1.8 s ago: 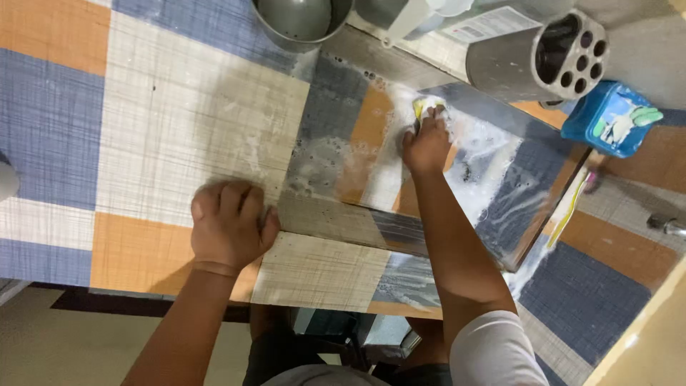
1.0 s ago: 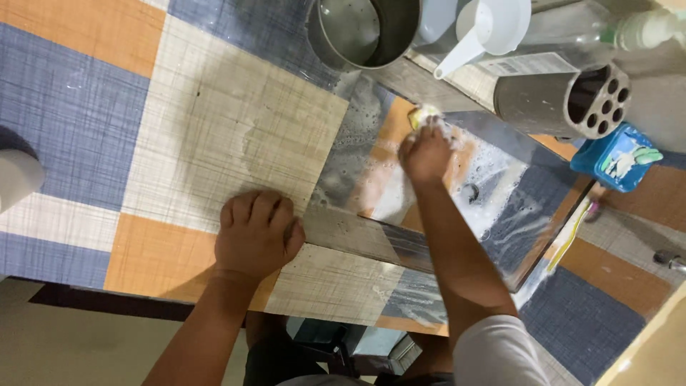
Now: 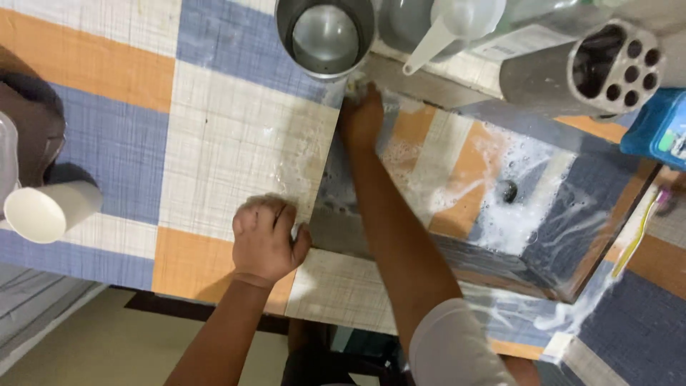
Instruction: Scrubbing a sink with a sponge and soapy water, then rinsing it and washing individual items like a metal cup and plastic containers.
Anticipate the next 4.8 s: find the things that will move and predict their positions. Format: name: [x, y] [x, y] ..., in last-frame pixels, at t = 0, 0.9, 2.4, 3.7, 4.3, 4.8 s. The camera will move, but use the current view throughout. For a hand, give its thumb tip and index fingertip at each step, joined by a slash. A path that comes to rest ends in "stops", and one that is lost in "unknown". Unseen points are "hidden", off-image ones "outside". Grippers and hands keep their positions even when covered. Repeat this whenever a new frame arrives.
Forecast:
yellow soapy sponge: [357, 88] [405, 99] [346, 88] [334, 133] [300, 176] [299, 177]
left hand: [303, 225]/[293, 208] [299, 224]/[290, 205] [296, 222]/[290, 203] [280, 221]/[282, 201] [275, 226]/[271, 203] [278, 225]/[274, 203]
right hand: [350, 99]/[369, 81] [420, 95]/[412, 85] [337, 110]/[353, 88] [328, 167]/[316, 139] [317, 154]/[311, 132] [313, 199]/[301, 175]

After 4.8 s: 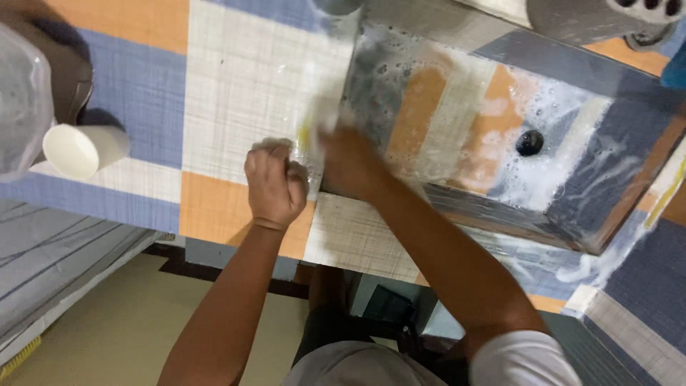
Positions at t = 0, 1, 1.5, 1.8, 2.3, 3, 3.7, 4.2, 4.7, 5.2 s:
yellow soapy sponge: [314, 129] [343, 140] [386, 90] [402, 55] [383, 153] [416, 169] [372, 116] [347, 133] [349, 154] [426, 174]
right hand: [328, 151]/[317, 127] [340, 130]/[344, 111] [388, 132]/[378, 108] [407, 79]/[397, 57] [389, 171]/[387, 168] [422, 190]/[409, 181] [361, 127]/[351, 117] [346, 157]/[347, 149] [374, 166]/[364, 163] [465, 186]/[458, 178]

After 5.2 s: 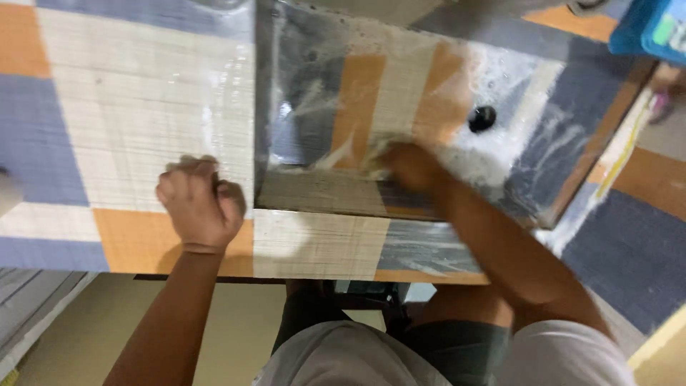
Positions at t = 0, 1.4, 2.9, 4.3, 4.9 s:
yellow soapy sponge: [381, 155] [478, 170] [559, 101] [390, 207] [518, 256]
left hand: [223, 185]/[213, 164] [217, 184]/[212, 170] [207, 188]/[196, 205] [189, 189]/[176, 202] [188, 189]/[188, 194]
right hand: [421, 162]/[414, 154] [476, 189]/[487, 170] [545, 127]/[560, 108] [389, 236]/[403, 213] [474, 275]/[497, 273]

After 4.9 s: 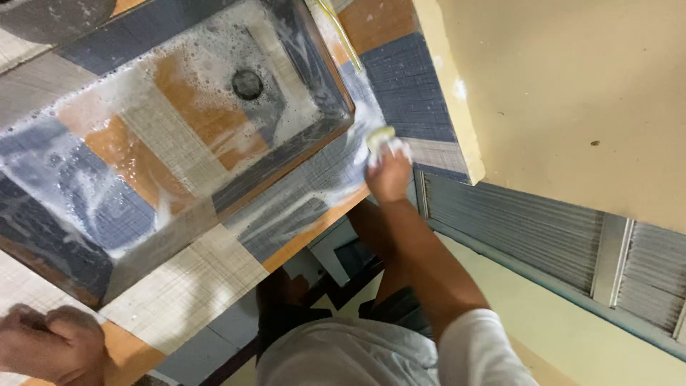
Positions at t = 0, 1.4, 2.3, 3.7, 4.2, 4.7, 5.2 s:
yellow soapy sponge: [383, 142] [383, 47] [345, 35] [426, 44] [441, 105] [449, 130] [443, 152]
left hand: [60, 326]/[63, 330] [397, 67]/[388, 66] [367, 54]/[357, 49] [448, 70]/[439, 67] [455, 120]/[451, 117] [459, 144]/[452, 150] [452, 151]/[444, 159]
right hand: [371, 183]/[381, 167] [427, 182]/[429, 162] [428, 188]/[426, 171] [428, 191]/[423, 175] [434, 197]/[431, 184] [559, 255]/[556, 245] [553, 293]/[545, 285]

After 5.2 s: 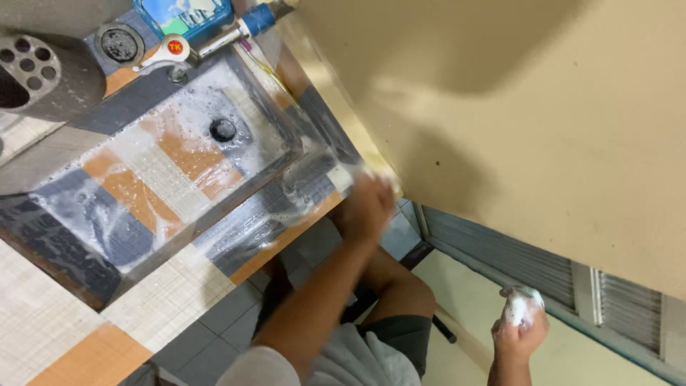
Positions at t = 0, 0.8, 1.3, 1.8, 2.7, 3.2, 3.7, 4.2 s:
yellow soapy sponge: [375, 177] [352, 124] [365, 162] [425, 150] [409, 132] [323, 218] [253, 221] [260, 195]
left hand: [382, 175]/[379, 183] [356, 135]/[349, 145] [383, 165]/[367, 158] [418, 166]/[414, 160] [409, 151]/[406, 141] [319, 231]/[316, 223] [115, 317]/[98, 308] [126, 307]/[105, 302]
right hand: [513, 303]/[508, 296] [511, 323]/[506, 312] [417, 272]/[425, 250] [420, 278]/[413, 260] [426, 274]/[422, 257] [341, 241]/[336, 225] [268, 230]/[263, 214] [275, 197]/[270, 184]

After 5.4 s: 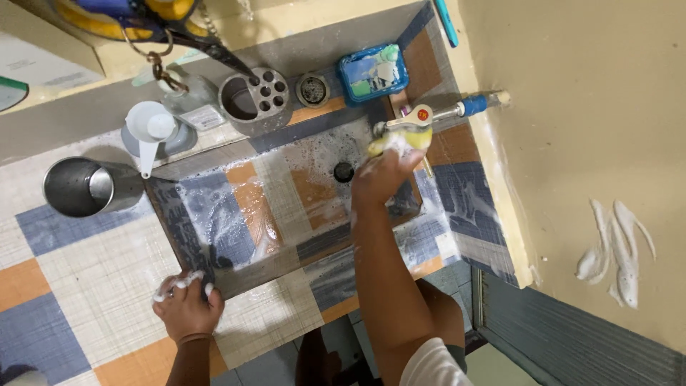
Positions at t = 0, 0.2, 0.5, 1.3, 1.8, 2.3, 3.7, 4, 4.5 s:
yellow soapy sponge: [401, 140] [392, 133] [420, 146] [446, 130] [410, 119] [399, 145] [376, 140] [382, 129] [382, 137]
left hand: [211, 289]/[202, 277] [212, 291]/[201, 278] [212, 286]/[203, 273] [215, 283]/[207, 271] [218, 289]/[208, 274] [331, 211]/[324, 183] [381, 148]/[388, 147] [376, 140]/[376, 134] [393, 151]/[396, 138]
right hand: [388, 149]/[412, 135] [409, 132]/[399, 117] [426, 159]/[440, 153] [433, 148]/[443, 132] [408, 132]/[411, 120] [413, 163]/[405, 131] [432, 90]/[444, 84] [435, 93]/[445, 78] [429, 96]/[445, 86]

